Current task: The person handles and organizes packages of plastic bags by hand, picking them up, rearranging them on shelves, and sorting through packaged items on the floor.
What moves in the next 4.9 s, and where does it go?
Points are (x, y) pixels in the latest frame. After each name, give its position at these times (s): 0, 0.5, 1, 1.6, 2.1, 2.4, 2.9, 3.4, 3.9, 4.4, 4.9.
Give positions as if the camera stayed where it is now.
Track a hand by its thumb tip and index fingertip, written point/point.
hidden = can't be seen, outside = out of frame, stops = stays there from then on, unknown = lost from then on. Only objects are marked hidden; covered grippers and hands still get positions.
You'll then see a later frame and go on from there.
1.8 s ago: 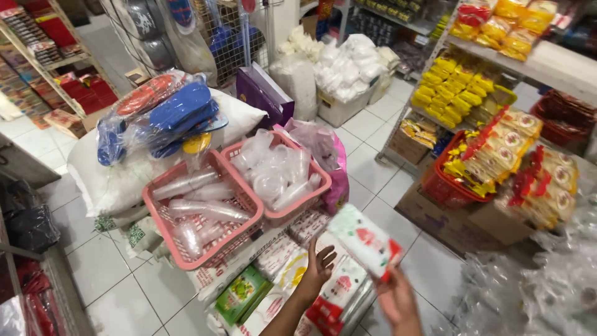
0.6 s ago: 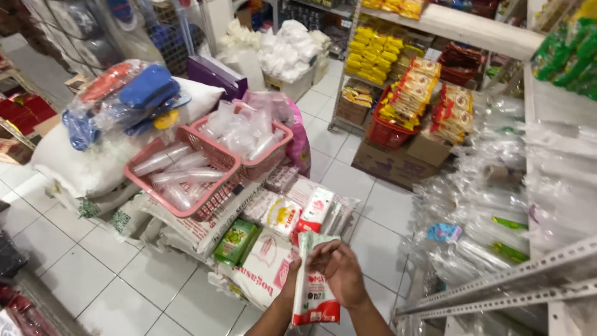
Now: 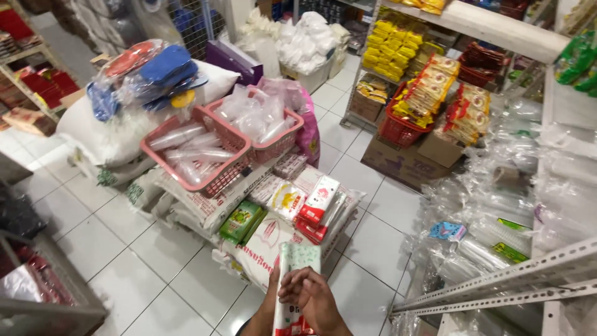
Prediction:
wide white and red Tomat plastic bag pack: (298, 287) (233, 296) (162, 294) (165, 219) (180, 195) (191, 177) (182, 165) (194, 196) (212, 237) (244, 279) (276, 318)
left hand: (277, 263)/(304, 271) (227, 273)/(246, 264) (152, 278)/(167, 265) (147, 211)/(178, 207) (162, 189)/(189, 189) (180, 173)/(202, 176) (178, 156)/(195, 155) (209, 203)/(220, 215) (214, 225)/(225, 252) (249, 253)/(258, 272) (264, 310)/(280, 300)
right hand: (317, 277)/(302, 277) (250, 269)/(249, 262) (166, 283)/(174, 269) (173, 211)/(188, 193) (200, 156)/(198, 157) (197, 163)/(193, 164) (197, 168)/(201, 168) (169, 187)/(170, 190) (234, 265)/(235, 263) (242, 296)/(264, 295) outside

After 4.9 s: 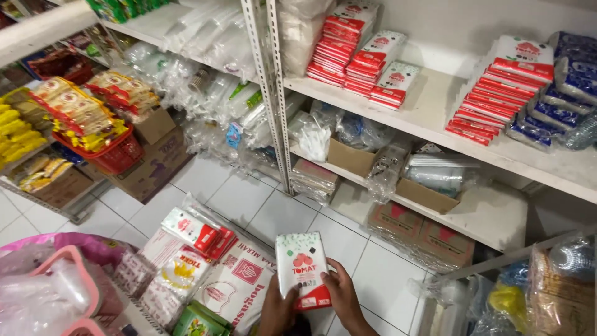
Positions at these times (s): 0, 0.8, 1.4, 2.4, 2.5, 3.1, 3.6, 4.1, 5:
wide white and red Tomat plastic bag pack: (303, 271) (341, 109) (367, 19) outside (340, 31) stops
left hand: (296, 285)/(288, 270) (328, 123)/(325, 105) (355, 41)/(350, 29) (356, 42)/(342, 19) (353, 45)/(340, 23) (263, 175)/(252, 168) (252, 254)/(242, 254) (225, 247)/(218, 248) (204, 235)/(187, 251)
right hand: (323, 273)/(323, 261) (354, 140)/(365, 127) (380, 43)/(385, 34) (362, 33)/(379, 15) (365, 36)/(381, 16) (284, 162)/(278, 161) (253, 221)/(246, 225) (222, 218)/(220, 224) (197, 234)/(200, 242)

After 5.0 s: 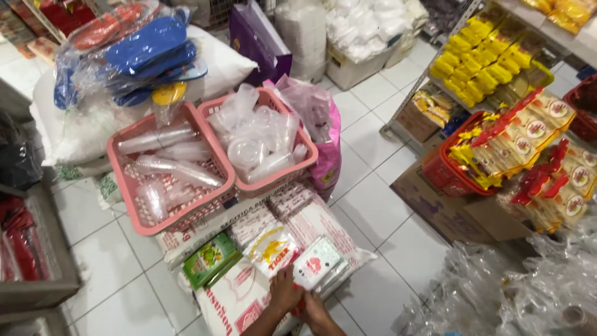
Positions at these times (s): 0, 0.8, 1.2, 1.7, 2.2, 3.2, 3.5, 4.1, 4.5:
narrow white and red Tomat plastic bag pack: (312, 267) (314, 275) (310, 283) (251, 285) (179, 331) outside outside hidden hidden
left hand: (303, 289)/(292, 264) (302, 287)/(299, 275) (295, 303)/(295, 288) (244, 307)/(249, 284) outside/(184, 311) outside outside unknown
right hand: (302, 283)/(296, 282) (306, 294)/(309, 286) (300, 313)/(308, 291) (254, 327)/(266, 290) outside/(195, 330) outside outside unknown

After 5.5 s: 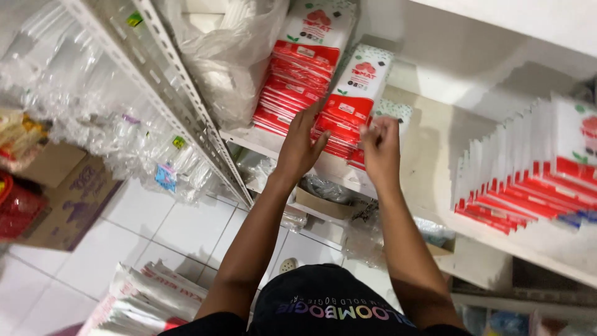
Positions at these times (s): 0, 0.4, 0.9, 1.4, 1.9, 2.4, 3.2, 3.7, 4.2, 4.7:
left hand: (329, 135)/(319, 105) (272, 227)/(272, 219) (211, 333)/(199, 325) outside outside outside outside outside outside outside
right hand: (362, 128)/(372, 121) (290, 253)/(296, 254) (237, 286)/(231, 277) outside outside outside outside outside outside outside

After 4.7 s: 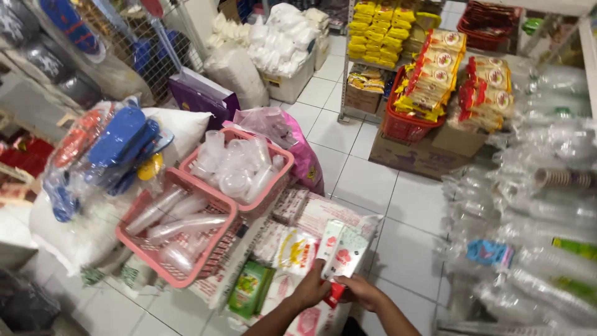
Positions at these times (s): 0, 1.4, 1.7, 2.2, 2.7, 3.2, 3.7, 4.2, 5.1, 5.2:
narrow white and red Tomat plastic bag pack: (342, 262) outside outside outside outside outside outside outside stops
left hand: (329, 284)/(327, 264) outside outside outside outside outside outside outside outside outside
right hand: (339, 277)/(332, 282) outside outside outside outside outside outside outside outside outside

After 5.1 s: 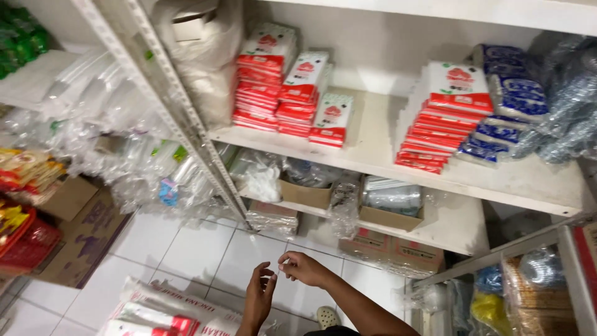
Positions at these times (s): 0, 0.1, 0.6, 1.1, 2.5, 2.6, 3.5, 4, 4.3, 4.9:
narrow white and red Tomat plastic bag pack: (140, 330) (140, 330) (140, 330) (140, 330) outside outside outside outside outside (350, 303)
left hand: (275, 276)/(269, 264) (259, 285)/(255, 273) outside/(196, 332) outside outside outside outside outside outside (343, 328)/(343, 305)
right hand: (280, 267)/(280, 267) (263, 274)/(265, 274) (213, 326)/(212, 321) outside outside outside outside outside outside (356, 322)/(353, 310)

